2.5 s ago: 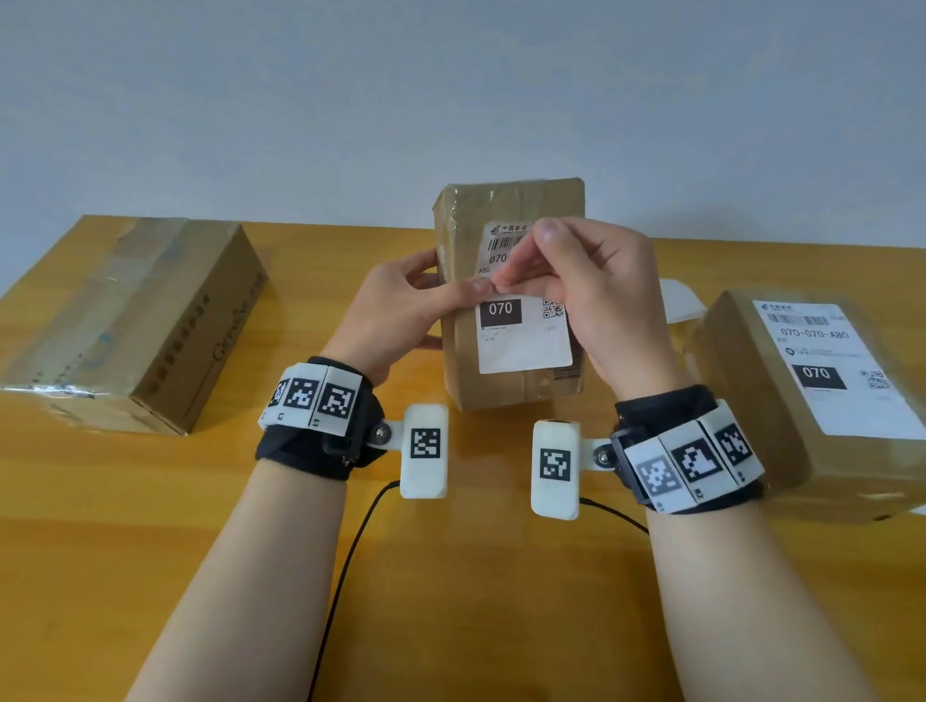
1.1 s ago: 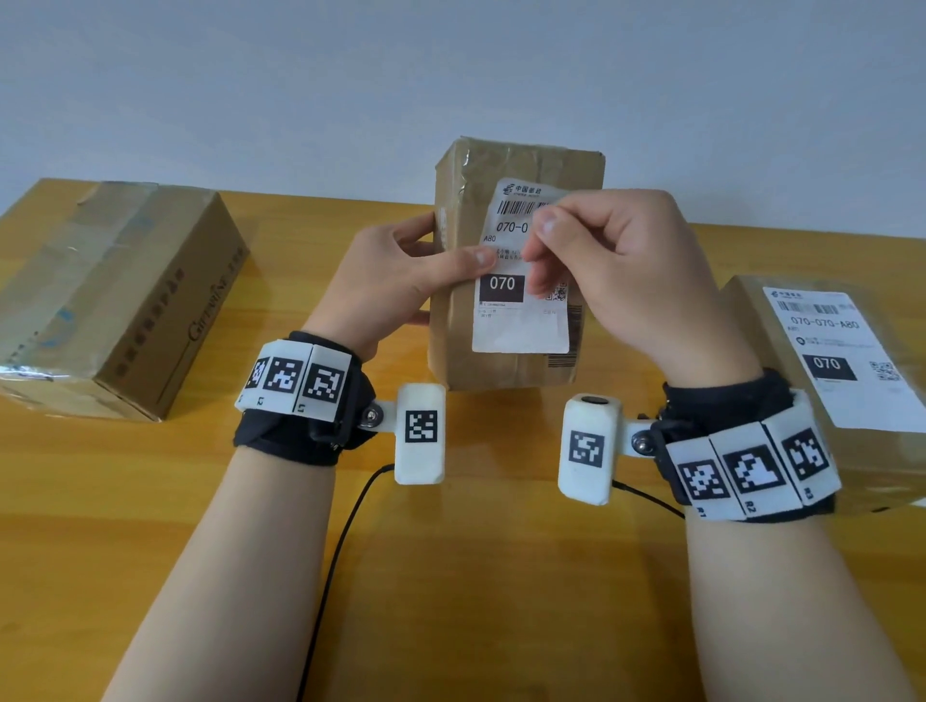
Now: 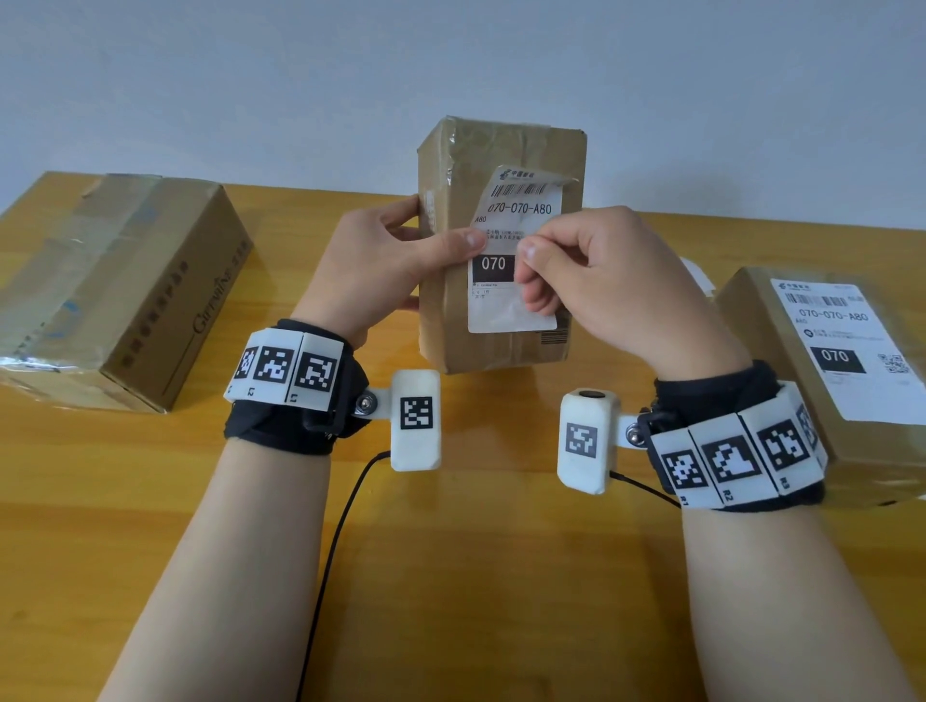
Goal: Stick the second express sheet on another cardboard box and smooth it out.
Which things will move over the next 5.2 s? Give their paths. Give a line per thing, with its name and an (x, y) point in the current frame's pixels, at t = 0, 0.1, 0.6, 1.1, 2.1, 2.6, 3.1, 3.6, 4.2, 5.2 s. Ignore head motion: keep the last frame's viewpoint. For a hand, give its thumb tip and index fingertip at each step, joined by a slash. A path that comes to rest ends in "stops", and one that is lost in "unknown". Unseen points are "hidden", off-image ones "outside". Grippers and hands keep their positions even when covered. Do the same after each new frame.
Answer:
small cardboard box with white shipping label: (503, 246) (499, 243) (502, 242) (512, 246) (486, 237) (497, 243) (517, 253) (512, 251) (495, 239) (508, 245)
left hand: (479, 233)/(467, 217) (477, 231)/(463, 213) (480, 227)/(465, 201) (482, 231)/(472, 198) (469, 231)/(455, 209) (471, 230)/(456, 217) (481, 248)/(482, 226) (481, 244)/(476, 228) (470, 239)/(442, 216) (487, 244)/(442, 224)
right hand: (528, 240)/(519, 284) (534, 247)/(526, 291) (532, 201)/(502, 236) (523, 222)/(499, 256) (534, 261)/(521, 302) (548, 201)/(516, 228) (536, 217)/(507, 239) (520, 253)/(500, 281) (580, 184)/(551, 215) (534, 218)/(508, 243)

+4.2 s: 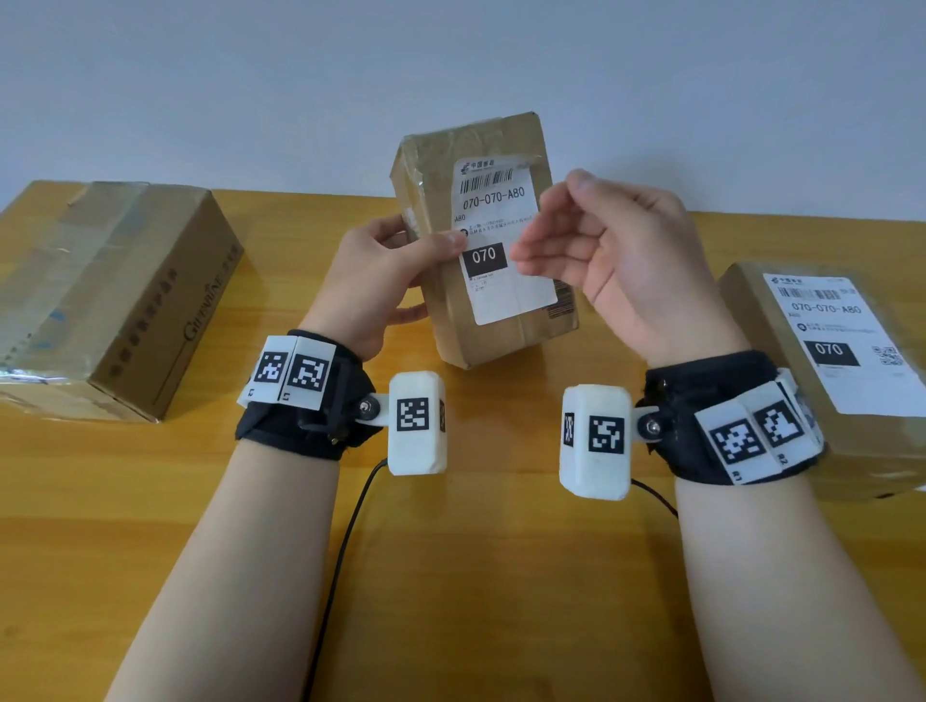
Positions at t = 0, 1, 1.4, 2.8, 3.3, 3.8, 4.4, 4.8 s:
small cardboard box with white shipping label: (486, 239) (499, 245) (493, 241) (511, 226) (528, 267) (510, 258) (469, 227) (497, 236)
left hand: (460, 240)/(432, 217) (477, 244)/(433, 225) (468, 240)/(428, 227) (481, 238)/(437, 186) (496, 261)/(468, 213) (481, 251)/(456, 225) (449, 241)/(395, 198) (475, 239)/(413, 196)
right hand: (569, 182)/(541, 214) (524, 217)/(499, 243) (502, 263)/(487, 291) (585, 149)/(535, 177) (543, 185)/(538, 240) (497, 238)/(512, 295) (562, 178)/(547, 221) (591, 149)/(597, 145)

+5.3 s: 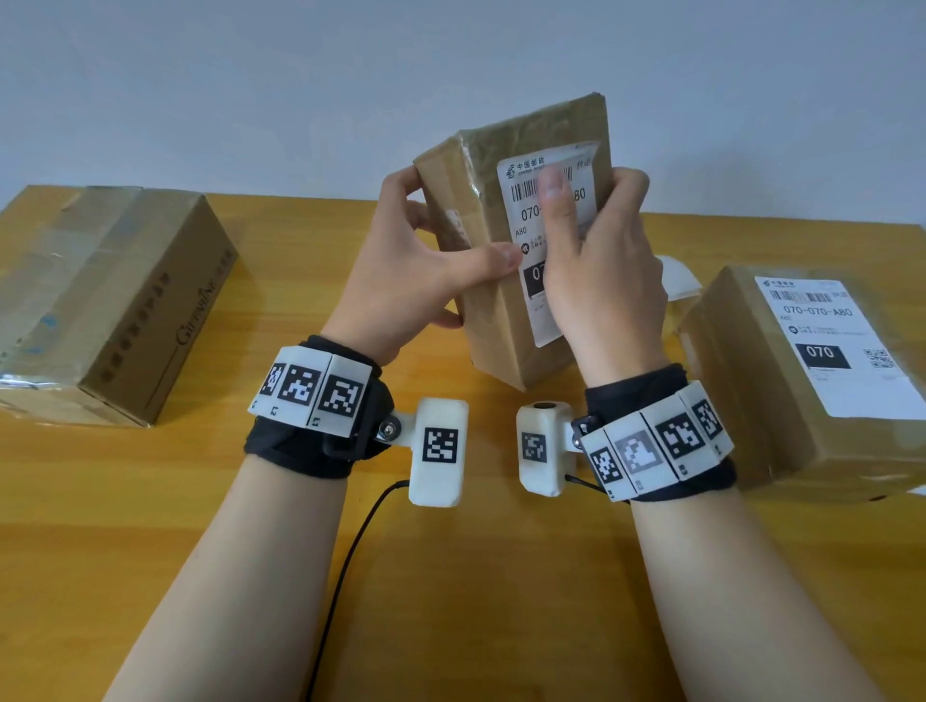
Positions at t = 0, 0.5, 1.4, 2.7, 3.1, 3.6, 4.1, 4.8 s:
small cardboard box with white shipping label: (519, 236) (533, 223) (534, 239) (530, 220) (500, 218) (508, 229) (504, 229) (498, 232)
left hand: (516, 251)/(445, 178) (522, 249)/(456, 143) (504, 239)/(445, 169) (508, 243)/(436, 149) (490, 218)/(411, 142) (480, 234)/(412, 156) (486, 230)/(418, 152) (487, 222)/(416, 148)
right hand: (551, 170)/(592, 188) (613, 155)/(624, 199) (559, 144)/(630, 129) (709, 120)/(647, 180) (546, 198)/(514, 240) (576, 172)/(535, 203) (623, 148)/(579, 168) (530, 238)/(512, 270)

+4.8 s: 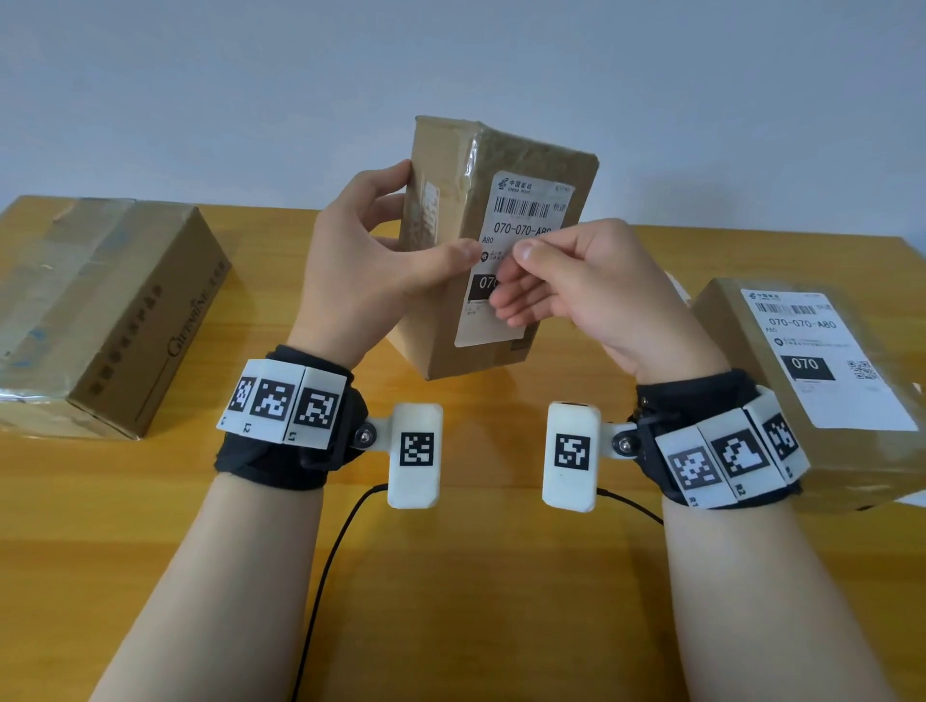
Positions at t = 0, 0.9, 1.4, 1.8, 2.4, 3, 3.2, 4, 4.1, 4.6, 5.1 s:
small cardboard box with white shipping label: (489, 246) (492, 254) (478, 240) (494, 239) (498, 242) (461, 222) (445, 216) (507, 243) (504, 238) (525, 232) (529, 247)
left hand: (477, 237)/(408, 164) (487, 263)/(422, 173) (458, 256)/(392, 159) (476, 258)/(414, 168) (480, 273)/(417, 168) (458, 219)/(375, 170) (447, 208)/(351, 165) (502, 269)/(430, 182) (505, 266)/(425, 178) (502, 262)/(443, 155) (511, 293)/(462, 168)
right hand: (521, 252)/(502, 283) (575, 177)/(535, 203) (527, 238)/(507, 275) (522, 247)/(502, 281) (527, 228)/(499, 258) (591, 176)/(535, 179) (545, 194)/(495, 178) (608, 153)/(582, 230) (589, 161)/(568, 261) (503, 268)/(546, 331) (545, 246)/(569, 305)

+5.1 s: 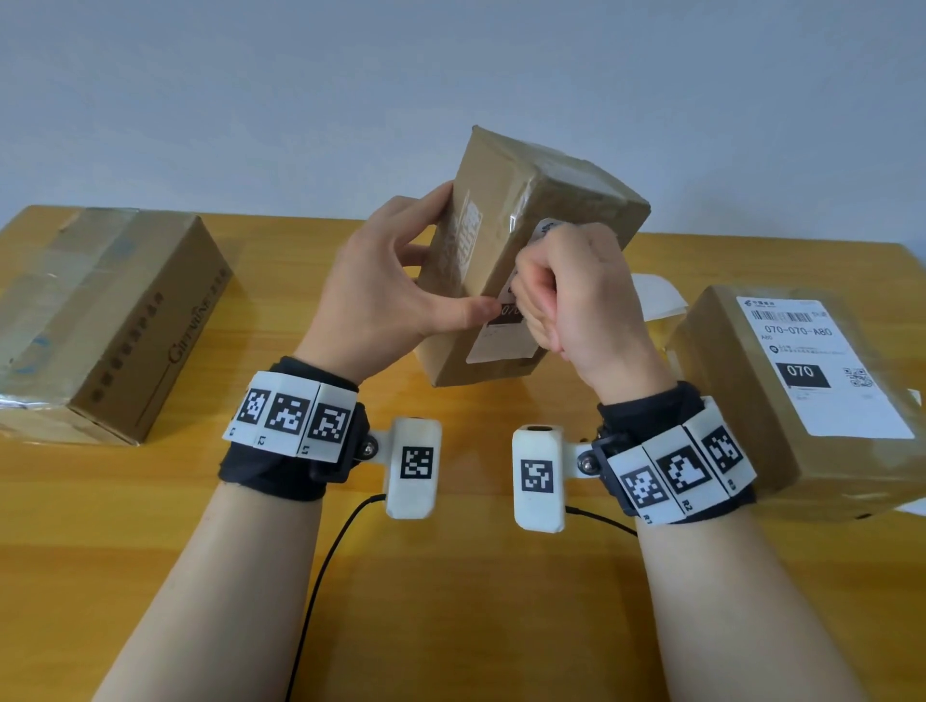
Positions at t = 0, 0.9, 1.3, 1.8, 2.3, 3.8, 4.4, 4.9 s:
small cardboard box with white shipping label: (524, 256) (443, 243) (476, 222) (493, 236) (491, 235) (537, 276) (538, 290) (528, 281)
left hand: (505, 301)/(458, 178) (433, 206)/(358, 188) (388, 160)/(418, 199) (432, 216)/(444, 242) (437, 227)/(437, 242) (518, 291)/(464, 252) (521, 304)/(467, 262) (504, 295)/(453, 260)
right hand: (538, 255)/(562, 314) (525, 228)/(487, 221) (527, 221)/(495, 208) (533, 214)/(506, 186) (562, 188)/(536, 165) (613, 179)/(621, 173) (605, 182)/(620, 176) (677, 156)/(622, 236)

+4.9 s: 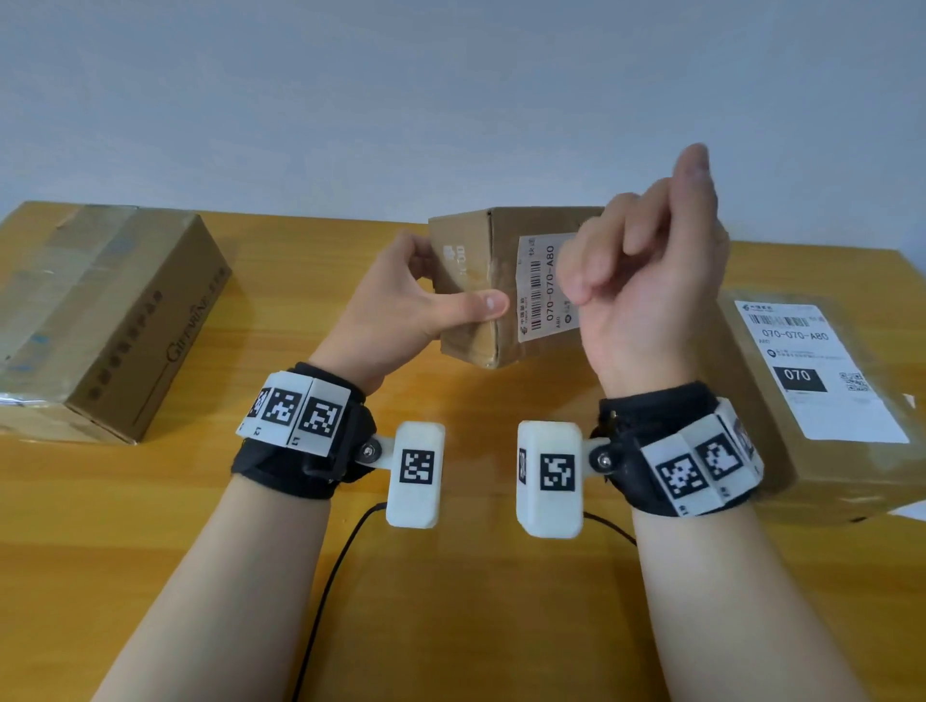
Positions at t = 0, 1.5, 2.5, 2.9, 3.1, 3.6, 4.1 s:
small cardboard box with white shipping label: (528, 282) (522, 281) (515, 273) (518, 238) (530, 249) (538, 267) (515, 263)
left hand: (505, 296)/(454, 261) (478, 277)/(484, 254) (472, 273)/(464, 232) (449, 248)/(440, 205) (458, 279)/(412, 180) (495, 276)/(440, 274) (479, 310)/(479, 266)
right hand: (678, 160)/(624, 239) (567, 231)/(599, 311) (539, 252)/(553, 315) (539, 253)/(558, 318) (606, 226)/(609, 292) (521, 259)/(527, 317) (513, 267)/(518, 326)

